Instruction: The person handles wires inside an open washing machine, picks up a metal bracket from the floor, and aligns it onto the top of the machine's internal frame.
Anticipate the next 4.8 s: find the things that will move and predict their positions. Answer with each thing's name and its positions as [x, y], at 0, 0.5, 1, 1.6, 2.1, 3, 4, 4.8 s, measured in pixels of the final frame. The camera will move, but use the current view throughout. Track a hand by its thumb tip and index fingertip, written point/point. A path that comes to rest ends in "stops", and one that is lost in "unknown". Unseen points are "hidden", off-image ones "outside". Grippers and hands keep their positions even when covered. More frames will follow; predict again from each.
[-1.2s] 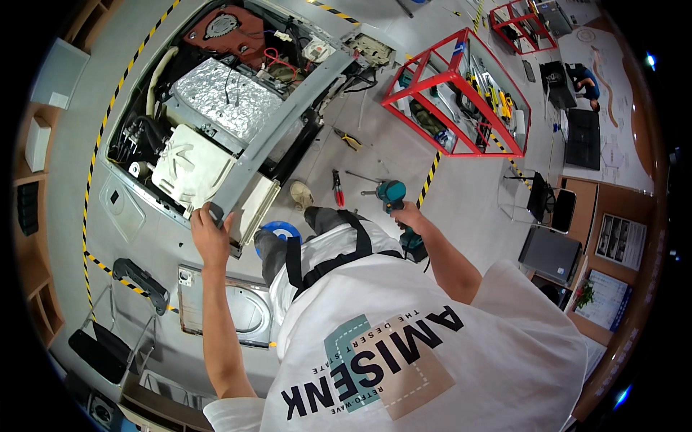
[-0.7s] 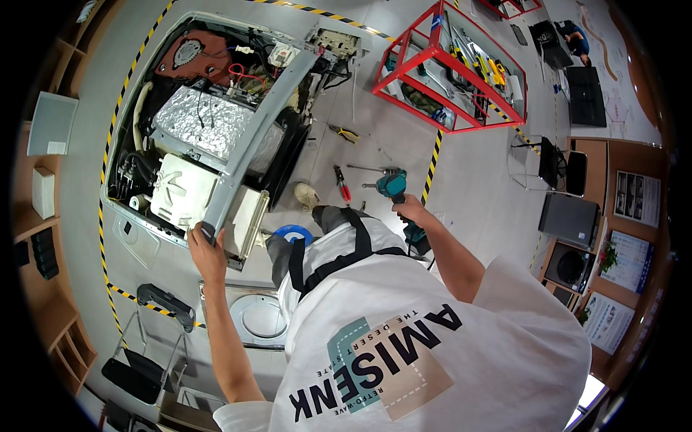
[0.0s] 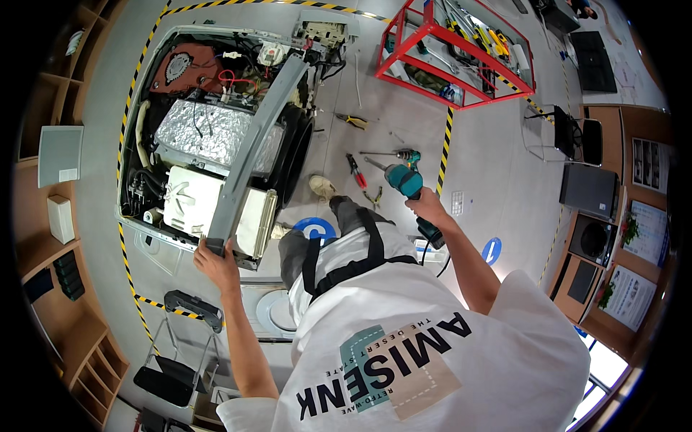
long gray metal bracket: [252, 143] [261, 146] [240, 125] [242, 124] [226, 143] stops
teal impact wrench with long socket extension: [407, 184] [390, 187] [382, 190] [377, 191] [396, 191] [403, 147] [254, 330] [322, 320]
left hand: [229, 241]/[204, 238] [235, 235]/[213, 234] [225, 217]/[205, 219] [226, 213]/[199, 211] [331, 224]/[307, 187] [308, 237]/[303, 246] [258, 325]/[256, 324] [255, 316]/[257, 325]
right hand: [409, 202]/[413, 201] [389, 211]/[397, 212] [381, 212]/[388, 213] [378, 215]/[384, 214] [397, 220]/[399, 212] [412, 182]/[383, 159] [279, 340]/[269, 318] [330, 327]/[311, 319]

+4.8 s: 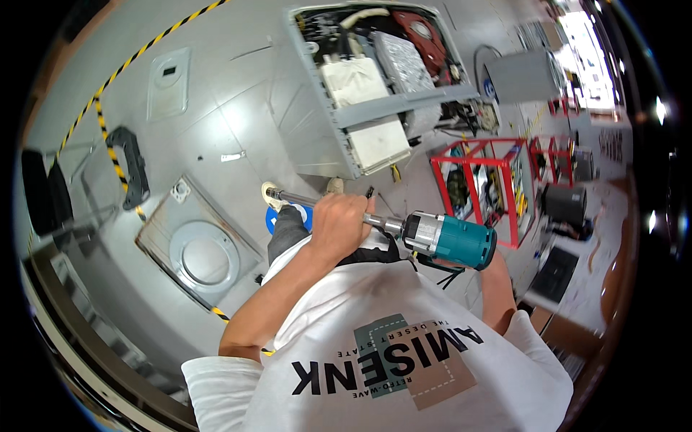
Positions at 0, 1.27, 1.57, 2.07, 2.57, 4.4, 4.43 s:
teal impact wrench with long socket extension: [454, 241] [474, 257] [452, 251] [423, 265] [401, 281] [334, 300] [334, 301]
left hand: [374, 206]/[359, 216] [452, 219]/[461, 194] [378, 128]/[378, 98] [404, 181]/[416, 161] [366, 158]/[378, 146] [386, 178]/[389, 174] [385, 179]/[388, 176]
right hand: [441, 255]/[445, 236] [465, 268]/[468, 257] [447, 261]/[448, 257] [415, 273]/[415, 277] [394, 291]/[395, 294] [329, 305]/[323, 308] [329, 305]/[324, 309]

